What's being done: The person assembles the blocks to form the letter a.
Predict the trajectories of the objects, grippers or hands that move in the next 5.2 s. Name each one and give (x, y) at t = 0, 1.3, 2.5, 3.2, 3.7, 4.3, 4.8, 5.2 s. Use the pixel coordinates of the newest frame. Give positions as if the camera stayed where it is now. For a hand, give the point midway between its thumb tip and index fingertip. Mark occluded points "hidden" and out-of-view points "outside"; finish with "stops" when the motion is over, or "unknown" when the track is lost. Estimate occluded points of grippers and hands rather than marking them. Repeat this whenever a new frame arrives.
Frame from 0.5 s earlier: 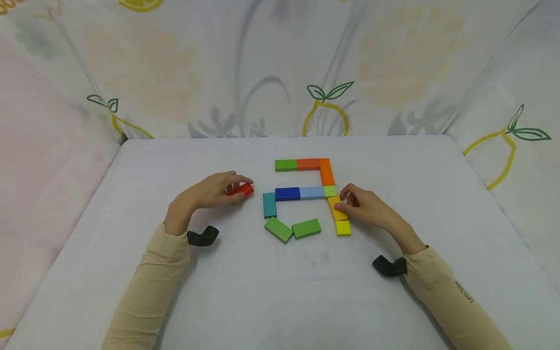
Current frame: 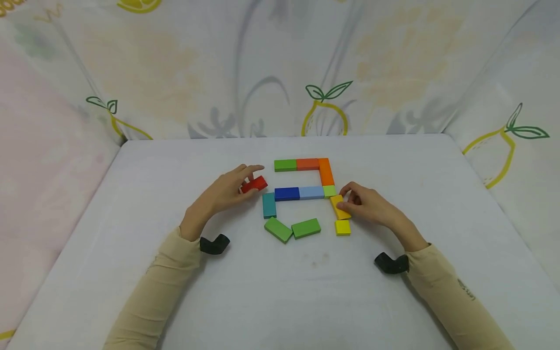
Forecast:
red rectangular block: (254, 185) (293, 210) (306, 210) (309, 210) (310, 210) (307, 210) (309, 211) (316, 213)
long yellow block: (340, 207) (357, 208) (362, 241) (356, 249) stops
left hand: (254, 181) (290, 215) (295, 217) (297, 219) (304, 232) (301, 240) (300, 239) (297, 243)
right hand: (335, 203) (351, 203) (366, 241) (361, 254) (345, 227) (309, 215) (310, 218) (317, 220)

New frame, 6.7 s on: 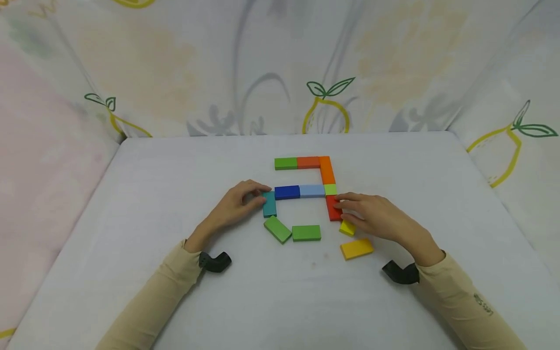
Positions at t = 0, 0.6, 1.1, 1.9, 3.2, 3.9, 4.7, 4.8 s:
left hand: (262, 196) (263, 198) (263, 199) (278, 236) (268, 218) (266, 213) (276, 229) (279, 233)
right hand: (336, 215) (330, 215) (307, 236) (309, 228) (285, 239) (281, 239) (302, 226) (305, 227)

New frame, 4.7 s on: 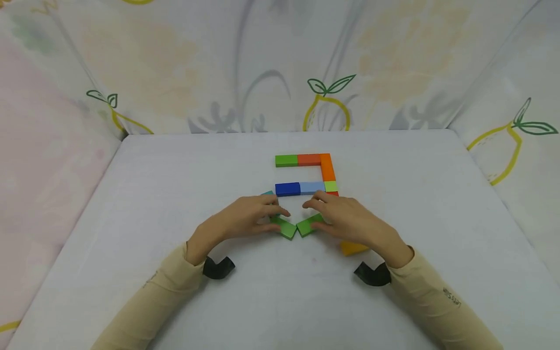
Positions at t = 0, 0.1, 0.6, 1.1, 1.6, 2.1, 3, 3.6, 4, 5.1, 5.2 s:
left hand: (277, 226) (279, 230) (284, 230) (284, 227) (284, 228) (282, 233) (272, 226) (271, 227) (270, 227) (266, 196) (269, 195)
right hand: (302, 222) (305, 224) (309, 228) (307, 229) (308, 226) (304, 226) (302, 230) (302, 230) (302, 229) (345, 228) (352, 232)

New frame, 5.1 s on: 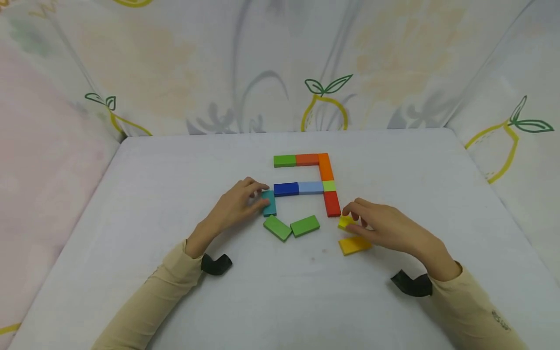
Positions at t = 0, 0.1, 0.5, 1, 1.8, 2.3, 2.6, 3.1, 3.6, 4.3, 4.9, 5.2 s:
small yellow square block: (346, 223) (346, 223) (346, 223) (340, 225) (326, 222) stops
left hand: (264, 197) (267, 196) (298, 222) (297, 233) (295, 238) (295, 237) (300, 235) (307, 237) (307, 236) (306, 238) (274, 232) (276, 236)
right hand: (343, 227) (350, 231) (349, 226) (339, 231) (326, 230) (323, 223) (335, 206) (331, 205) (330, 204) (324, 206) stops

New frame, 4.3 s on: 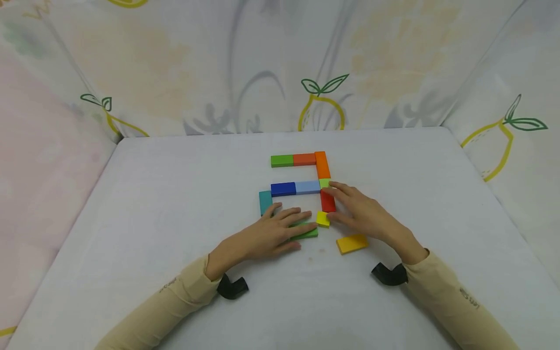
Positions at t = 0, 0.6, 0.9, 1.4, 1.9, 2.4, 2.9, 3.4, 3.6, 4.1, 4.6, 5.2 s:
left hand: (303, 237) (271, 232) (274, 235) (275, 233) (264, 210) (258, 212) (264, 224) (283, 232) (295, 243) (300, 247) (301, 239) (273, 230)
right hand: (321, 205) (320, 208) (320, 208) (322, 207) (341, 246) (338, 237) (337, 238) (338, 239) (338, 239) (338, 238) (337, 238) (343, 237)

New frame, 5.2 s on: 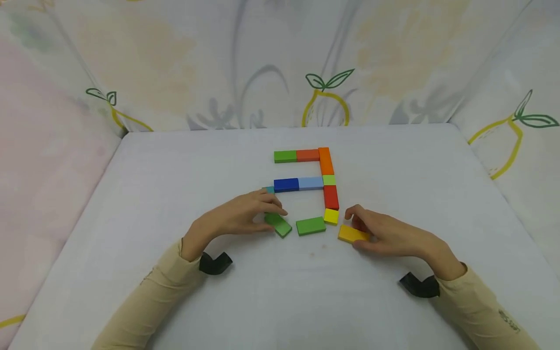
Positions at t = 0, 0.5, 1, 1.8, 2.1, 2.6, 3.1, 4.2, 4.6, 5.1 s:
long yellow block: (353, 234) (354, 232) (354, 227) (353, 224) (353, 222) (353, 221) (353, 220) (353, 222) (352, 221) (350, 225)
left hand: (275, 226) (276, 229) (275, 216) (260, 199) (260, 199) (260, 202) (261, 203) (234, 170) (234, 175) (243, 186)
right hand: (346, 234) (348, 234) (349, 230) (348, 228) (348, 227) (347, 225) (347, 225) (360, 203) (335, 221) (333, 227)

